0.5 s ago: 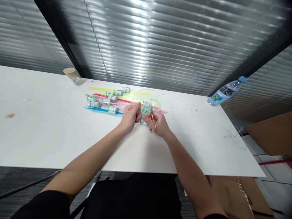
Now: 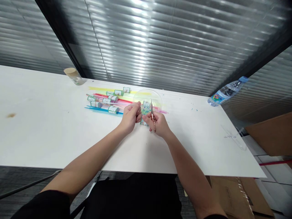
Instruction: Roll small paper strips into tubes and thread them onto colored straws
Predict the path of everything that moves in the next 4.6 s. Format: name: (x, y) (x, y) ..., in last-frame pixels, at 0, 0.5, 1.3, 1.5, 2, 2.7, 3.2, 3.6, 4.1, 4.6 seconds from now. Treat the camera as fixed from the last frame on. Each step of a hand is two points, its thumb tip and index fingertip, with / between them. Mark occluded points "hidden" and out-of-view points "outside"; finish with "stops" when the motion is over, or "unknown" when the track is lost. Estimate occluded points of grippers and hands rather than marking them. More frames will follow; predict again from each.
small rose-gold scissors: (152, 116) (153, 115) (171, 106) (175, 105) (173, 90) (171, 90) (160, 95) (157, 103) (142, 120) (145, 118)
thin pale translucent straw: (141, 109) (140, 109) (138, 105) (140, 111) (137, 134) (134, 134) (133, 110) (121, 111) (127, 107) (131, 108)
left hand: (142, 101)/(135, 113) (141, 101)/(135, 112) (141, 102)/(136, 114) (145, 109)/(139, 120) (151, 126)/(147, 131) (152, 125)/(146, 131) (141, 107)/(139, 115) (138, 105)/(137, 111) (137, 107)/(132, 113) (139, 108)/(132, 114)
right hand: (140, 119)/(148, 121) (141, 118)/(148, 120) (161, 105)/(163, 108) (168, 103)/(168, 105) (172, 94)/(171, 93) (171, 93)/(170, 92) (154, 96)/(155, 97) (147, 103)/(153, 101) (130, 121)/(136, 122) (133, 120)/(138, 121)

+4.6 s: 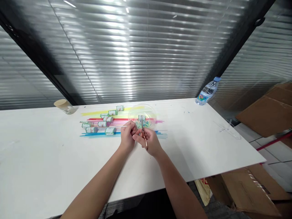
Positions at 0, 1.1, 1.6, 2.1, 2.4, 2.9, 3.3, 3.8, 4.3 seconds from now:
thin pale translucent straw: (129, 126) (131, 126) (131, 125) (132, 125) (132, 125) (133, 125) (133, 125) (135, 125) (138, 126)

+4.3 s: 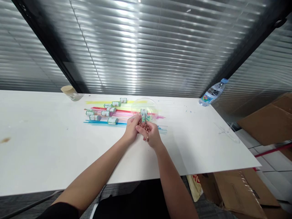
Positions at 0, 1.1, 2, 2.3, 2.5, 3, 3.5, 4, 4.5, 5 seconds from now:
small rose-gold scissors: (146, 126) (146, 125) (146, 125) (146, 125) (146, 125) (152, 122) (153, 122) (148, 125) stops
left hand: (142, 115)/(136, 124) (143, 115)/(137, 124) (142, 115)/(137, 124) (143, 115)/(137, 124) (143, 115)/(137, 124) (147, 118)/(138, 126) (136, 109)/(134, 120) (137, 111)/(133, 122) stops
right hand: (136, 127)/(143, 131) (137, 127)/(143, 131) (136, 127)/(144, 131) (136, 128)/(143, 131) (135, 128)/(142, 131) (144, 120)/(146, 125) (145, 120)/(147, 124) (138, 125)/(141, 128) stops

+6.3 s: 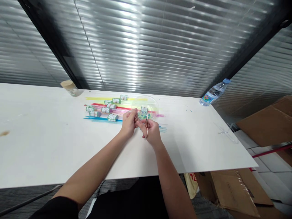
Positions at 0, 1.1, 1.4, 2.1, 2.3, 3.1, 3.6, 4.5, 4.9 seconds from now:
small rose-gold scissors: (146, 123) (147, 123) (147, 123) (146, 123) (147, 123) (146, 123) (181, 121) (189, 119) (187, 118)
right hand: (136, 123)/(140, 126) (137, 123)/(140, 127) (137, 122)/(140, 127) (137, 122)/(140, 127) (137, 122)/(140, 127) (137, 122)/(140, 127) (174, 118)/(175, 122) (184, 123)/(186, 123) (182, 122)/(183, 124)

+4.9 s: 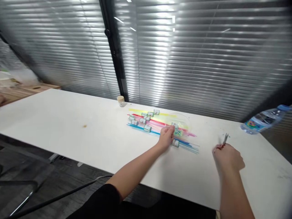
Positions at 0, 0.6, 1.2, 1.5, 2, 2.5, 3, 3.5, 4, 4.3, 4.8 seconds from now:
small rose-gold scissors: (224, 142) (189, 128) (187, 135) (181, 140) (181, 138) (181, 138) (181, 138) (181, 137) (181, 137) (180, 137) (183, 138)
left hand: (175, 125)/(170, 135) (174, 125)/(170, 135) (174, 124)/(169, 132) (175, 125)/(170, 133) (178, 128)/(173, 137) (179, 128)/(173, 138) (179, 128)/(173, 137) (169, 122)/(165, 132) stops
right hand: (217, 146)/(218, 148) (184, 128)/(186, 129) (180, 136)/(179, 138) (172, 141)/(173, 144) (172, 138)/(176, 143) (173, 138)/(175, 143) (173, 137)/(175, 143) (173, 136)/(176, 143) (174, 135)/(177, 144) (173, 135)/(176, 144) (174, 135)/(176, 142)

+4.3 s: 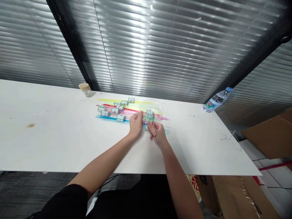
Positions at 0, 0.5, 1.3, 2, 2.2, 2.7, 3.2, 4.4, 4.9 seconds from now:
small rose-gold scissors: (153, 123) (156, 123) (190, 115) (162, 112) (162, 115) (151, 124) stops
right hand: (147, 122)/(151, 130) (148, 122)/(150, 128) (188, 119)/(189, 118) (158, 114)/(160, 115) (153, 116)/(156, 118) (142, 124)/(146, 127) stops

